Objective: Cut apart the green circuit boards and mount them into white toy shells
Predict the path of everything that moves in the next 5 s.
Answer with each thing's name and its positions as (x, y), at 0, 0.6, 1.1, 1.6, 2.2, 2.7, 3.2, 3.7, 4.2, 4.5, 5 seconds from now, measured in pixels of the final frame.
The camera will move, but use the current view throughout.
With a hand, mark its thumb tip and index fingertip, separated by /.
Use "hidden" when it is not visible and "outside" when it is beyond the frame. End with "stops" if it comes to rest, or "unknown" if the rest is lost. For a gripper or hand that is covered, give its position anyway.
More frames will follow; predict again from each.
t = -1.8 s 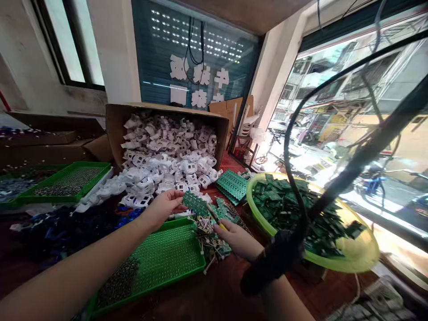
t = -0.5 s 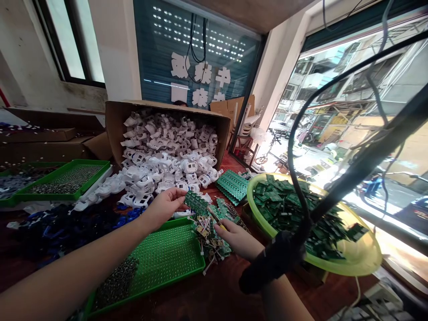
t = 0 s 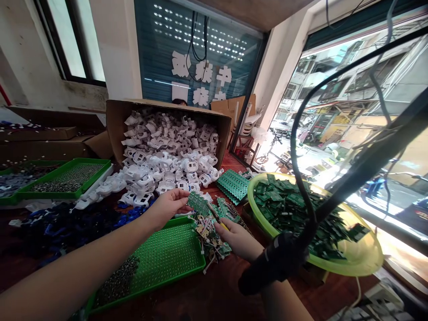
left hand: (190, 199)/(189, 196) (192, 201)/(190, 197) (193, 204)/(193, 199) (193, 201)/(194, 198) (195, 204)/(195, 201) (196, 206)/(195, 203) (195, 203)/(194, 200) (201, 206)/(200, 202) (199, 204)/(199, 202) (202, 200)/(203, 198) (207, 199)/(206, 195)
right hand: (214, 224)/(222, 234) (214, 223)/(221, 232) (213, 222)/(219, 234) (213, 221)/(216, 230) (212, 221)/(219, 233) (213, 221)/(218, 231) (215, 219)/(221, 229) (212, 221)/(216, 230) (213, 221)/(216, 229) (216, 217)/(221, 212) (225, 207)/(220, 194)

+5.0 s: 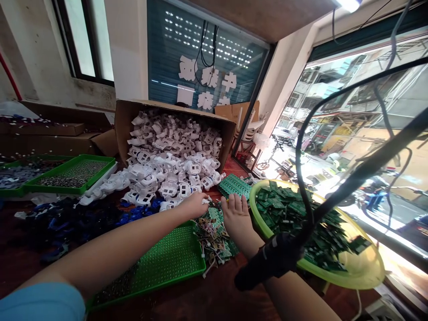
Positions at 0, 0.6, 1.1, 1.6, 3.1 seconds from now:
yellow-handled cutting pliers: hidden hidden (241, 224) hidden (219, 229)
left hand: (210, 203)/(209, 198) (205, 206)/(208, 204) (203, 219)/(208, 220) (205, 219)/(204, 221) (200, 220)/(197, 222)
right hand: (228, 211)/(223, 198) (230, 214)/(226, 200) (238, 227)/(236, 220) unknown

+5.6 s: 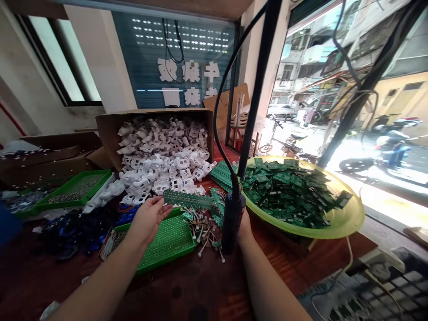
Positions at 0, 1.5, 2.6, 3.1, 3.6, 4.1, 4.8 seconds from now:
yellow-handled cutting pliers: hidden hidden (205, 217) (207, 217) (210, 208) (208, 210) (207, 206)
long green circuit board strip: (189, 200) (167, 213) (165, 204) (164, 203) (172, 199) (168, 195) (169, 193)
left hand: (163, 199)/(162, 197) (138, 211)/(135, 213) (139, 199)/(139, 198) (142, 201)/(139, 200) (149, 200)/(148, 199) (145, 193)/(143, 192) (148, 194)/(145, 194)

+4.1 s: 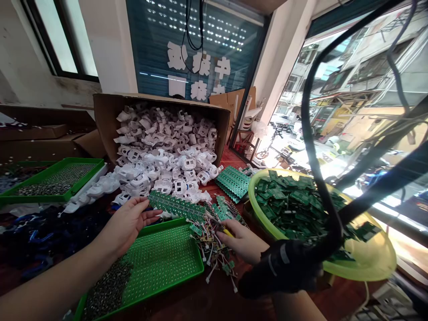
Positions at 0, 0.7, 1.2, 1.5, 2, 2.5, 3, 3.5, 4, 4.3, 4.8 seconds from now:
yellow-handled cutting pliers: (223, 228) (223, 225) (221, 224) (221, 223) (221, 226) (221, 223) (225, 223) (213, 236) (218, 230) (218, 229) (221, 225)
long green circuit board strip: (177, 206) (181, 206) (178, 205) (179, 206) (180, 207) (184, 207) (175, 201) (168, 205) (180, 206) (182, 208) (192, 204)
left hand: (149, 201)/(147, 200) (155, 206)/(152, 204) (154, 202)/(151, 201) (155, 200)/(152, 199) (156, 200)/(154, 200) (164, 212)/(159, 208) (159, 199)/(156, 195) (152, 197)/(151, 194) (163, 197)/(161, 195) (164, 200)/(162, 198) (178, 200)/(177, 197)
right hand: (219, 234)/(219, 232) (220, 228)/(228, 236) (217, 229)/(219, 226) (216, 229)/(219, 234) (216, 232)/(225, 239) (217, 226)/(225, 235) (221, 227)/(228, 235) (210, 239)/(214, 240) (213, 236)/(222, 242) (213, 234)/(224, 241) (215, 226)/(220, 230)

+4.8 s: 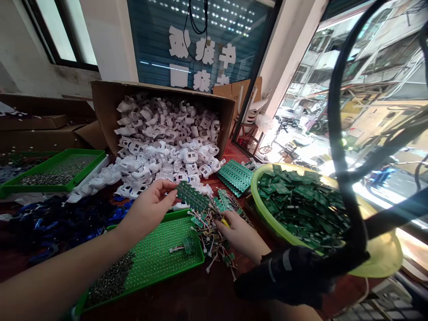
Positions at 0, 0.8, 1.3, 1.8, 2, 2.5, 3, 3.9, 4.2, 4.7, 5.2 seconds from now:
long green circuit board strip: (193, 197) (197, 196) (197, 199) (198, 191) (201, 198) (203, 201) (202, 201) (202, 202) (202, 202) (204, 204) (200, 201)
left hand: (178, 193)/(177, 190) (184, 193)/(183, 189) (186, 192)/(182, 191) (191, 191)/(187, 189) (192, 193)/(187, 192) (195, 199)/(194, 196) (195, 197)/(192, 196) (196, 198)/(193, 196) (198, 199)/(194, 196) (200, 202)/(197, 200) (198, 200)/(194, 197)
right hand: (216, 219)/(221, 223) (216, 218)/(220, 224) (213, 220)/(217, 228) (217, 218)/(218, 218) (214, 220)/(213, 218) (215, 219)/(220, 228) (214, 219)/(213, 226) (214, 221)/(213, 221) (214, 223)/(213, 219) (215, 223)/(213, 224) (215, 221)/(217, 211)

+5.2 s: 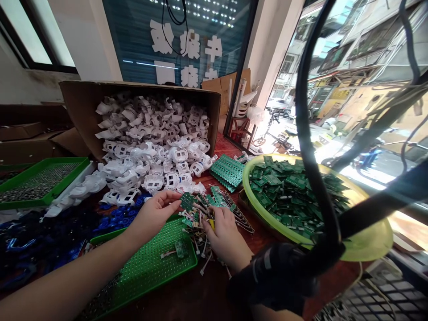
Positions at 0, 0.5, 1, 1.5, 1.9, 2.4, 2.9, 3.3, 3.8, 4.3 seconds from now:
yellow-handled cutting pliers: (209, 218) (205, 222) (208, 218) (213, 214) (217, 211) (209, 219) (210, 222) (213, 220) (220, 217) (216, 225)
long green circuit board strip: (188, 202) (189, 203) (191, 202) (189, 200) (181, 195) (189, 201) (194, 204) hidden hidden hidden
left hand: (185, 201)/(182, 198) (184, 203)/(182, 201) (187, 200)/(184, 198) (184, 200)/(183, 197) (177, 197)/(175, 195) (185, 202)/(183, 200) (187, 203)/(190, 202) (185, 201)/(189, 200) (177, 246)/(174, 249) (176, 247)/(175, 250)
right hand: (206, 221)/(209, 210) (204, 222)/(204, 227) (204, 220)/(205, 215) (221, 222)/(215, 206) (214, 216)/(214, 206) (204, 223)/(203, 226) (209, 223)/(208, 229) (212, 222)/(211, 213) (213, 216)/(211, 210) (208, 224)/(205, 219)

